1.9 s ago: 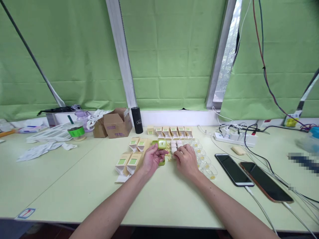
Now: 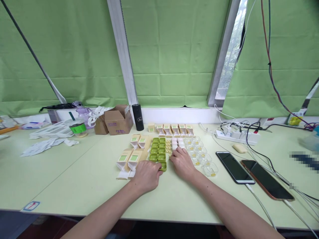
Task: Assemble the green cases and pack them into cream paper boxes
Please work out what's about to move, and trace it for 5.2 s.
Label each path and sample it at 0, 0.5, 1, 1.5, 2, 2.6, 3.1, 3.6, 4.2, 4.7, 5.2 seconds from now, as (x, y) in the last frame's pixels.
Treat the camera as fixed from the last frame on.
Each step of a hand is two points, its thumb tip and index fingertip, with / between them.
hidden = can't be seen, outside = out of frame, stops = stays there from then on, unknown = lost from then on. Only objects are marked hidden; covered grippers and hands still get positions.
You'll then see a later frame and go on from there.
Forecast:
cream paper box with green label: (152, 127) (152, 127) (152, 127) (152, 127) (152, 128) (152, 125) (173, 146) (177, 163) (176, 163) (176, 166) (178, 165)
left hand: (160, 171)/(158, 173) (160, 170)/(157, 171) (159, 170)/(157, 172) (150, 133)/(150, 129) (152, 129)/(149, 123) (152, 126)/(151, 120) (170, 145)/(172, 138) (171, 163)/(175, 152) (164, 163)/(172, 153) (166, 165)/(173, 153) (176, 173)/(174, 160)
right hand: (175, 160)/(172, 163) (172, 161)/(172, 164) (168, 162)/(170, 165) (173, 155)/(173, 157) (175, 154)/(174, 153) (179, 149)/(177, 148) (190, 144)/(188, 136) (189, 158)/(180, 146) (188, 165)/(176, 150) (187, 157)/(179, 148) (187, 153)/(182, 146)

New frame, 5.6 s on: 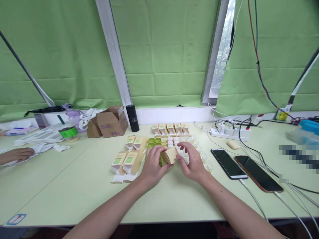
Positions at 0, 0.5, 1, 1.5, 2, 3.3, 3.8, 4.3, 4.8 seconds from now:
cream paper box with green label: (170, 156) (167, 152) (168, 153) (168, 153) (165, 155) (165, 151) (166, 153) (168, 156) (166, 153)
left hand: (170, 163)/(167, 151) (165, 158)/(169, 153) (165, 158)/(170, 154) (164, 159)/(168, 154) (163, 159)/(165, 148) (163, 157)/(164, 144) (163, 159)/(165, 144) (167, 160)/(171, 147) (164, 158)/(168, 145)
right hand: (179, 155)/(177, 146) (175, 160)/(174, 145) (175, 162)/(174, 147) (175, 160)/(177, 146) (180, 152)/(179, 144) (178, 158)/(174, 158) (176, 159)/(171, 157) (174, 156)/(172, 154) (176, 151)/(177, 154)

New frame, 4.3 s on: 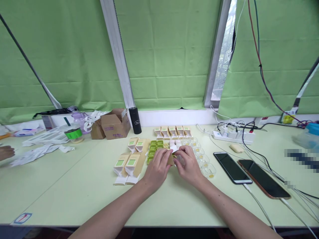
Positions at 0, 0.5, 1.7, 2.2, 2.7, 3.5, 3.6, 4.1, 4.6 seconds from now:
cream paper box with green label: (170, 158) (168, 155) (164, 147) (160, 143) (160, 145) (162, 146) (163, 147) (163, 147) (169, 142)
green case lid with yellow loop and white insert: (172, 155) (174, 154) (184, 177) (180, 163) (177, 166) (177, 169) stops
clear plastic case base: hidden hidden (176, 169) (177, 173) (177, 174) stops
left hand: (169, 163)/(173, 150) (166, 160)/(170, 147) (158, 154)/(162, 141) (160, 151)/(156, 137) (160, 148)/(155, 139) (158, 148)/(159, 142) (158, 148)/(160, 142) (156, 144)/(156, 139) (168, 150)/(165, 141)
right hand: (176, 158)/(174, 157) (178, 153)/(179, 157) (180, 171)/(179, 175) (178, 157)/(178, 160) (175, 161)/(176, 163) (176, 162)/(173, 160) (176, 157)/(173, 155) (165, 149)/(166, 148) (173, 143)/(172, 146)

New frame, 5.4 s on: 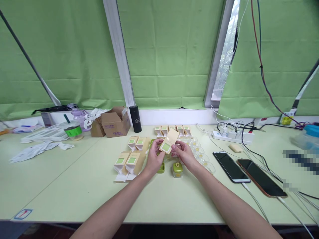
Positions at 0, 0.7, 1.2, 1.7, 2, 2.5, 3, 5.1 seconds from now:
left hand: (167, 150)/(164, 142) (167, 148)/(164, 142) (165, 149)/(163, 143) (162, 148)/(163, 142) (164, 151)/(163, 143) (168, 151)/(163, 143) (164, 145)/(160, 143) (160, 142)/(159, 140)

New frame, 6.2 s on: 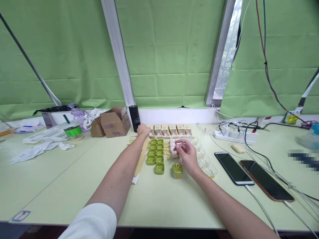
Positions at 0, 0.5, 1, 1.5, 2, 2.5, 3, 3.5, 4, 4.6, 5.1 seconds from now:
green case lid with yellow loop and white insert: (177, 169) (177, 169) (178, 168) (173, 149) (172, 145) (170, 147) (169, 148) (169, 148) (166, 147) (159, 144) (161, 145)
clear plastic case base: (177, 175) (177, 175) (178, 175) (175, 156) (173, 152) (171, 152) (173, 153) (174, 154) (174, 153) (186, 150) (204, 171)
left hand: (150, 127)/(147, 126) (153, 127)/(151, 127) (180, 176)/(182, 163) (174, 153)/(171, 147) (166, 144)/(168, 143) (164, 145)/(166, 142) (165, 145)/(165, 142) (165, 146)/(164, 148) (162, 144)/(161, 146) (157, 140)/(156, 144) (160, 141)/(157, 145)
right hand: (175, 144)/(177, 143) (179, 142)/(181, 140) (181, 141)/(183, 139) (181, 141)/(181, 139) (176, 144)/(171, 147) (175, 146)/(170, 148) (169, 152)/(175, 142) (168, 156)/(172, 144) (170, 156)/(172, 143) (189, 155)/(189, 155) (204, 174)/(201, 176)

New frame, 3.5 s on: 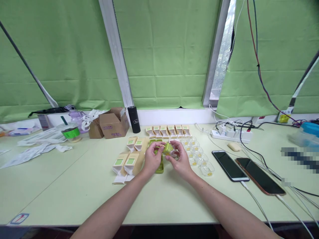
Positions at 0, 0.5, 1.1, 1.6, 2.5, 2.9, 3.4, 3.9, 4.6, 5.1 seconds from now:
green case lid with yellow loop and white insert: (167, 148) (165, 146) (158, 144) (160, 145) (160, 146) (164, 147) (168, 148) stops
clear plastic case base: (173, 153) (172, 153) (185, 149) (202, 169) hidden hidden hidden hidden hidden hidden
left hand: (164, 146)/(163, 148) (161, 143)/(160, 146) (156, 140)/(155, 144) (159, 141)/(156, 145) (160, 145)/(157, 148) (161, 143)/(159, 146) (159, 142)/(157, 144) (167, 147)/(166, 144) (169, 150)/(169, 144) (166, 150)/(169, 144)
right hand: (166, 156)/(170, 144) (168, 156)/(171, 142) (187, 154)/(187, 153) (202, 172)/(199, 174) (173, 152)/(161, 144) (169, 150)/(165, 143) (171, 147)/(172, 145) (167, 151)/(170, 145) (170, 153)/(166, 144) (170, 152)/(166, 144)

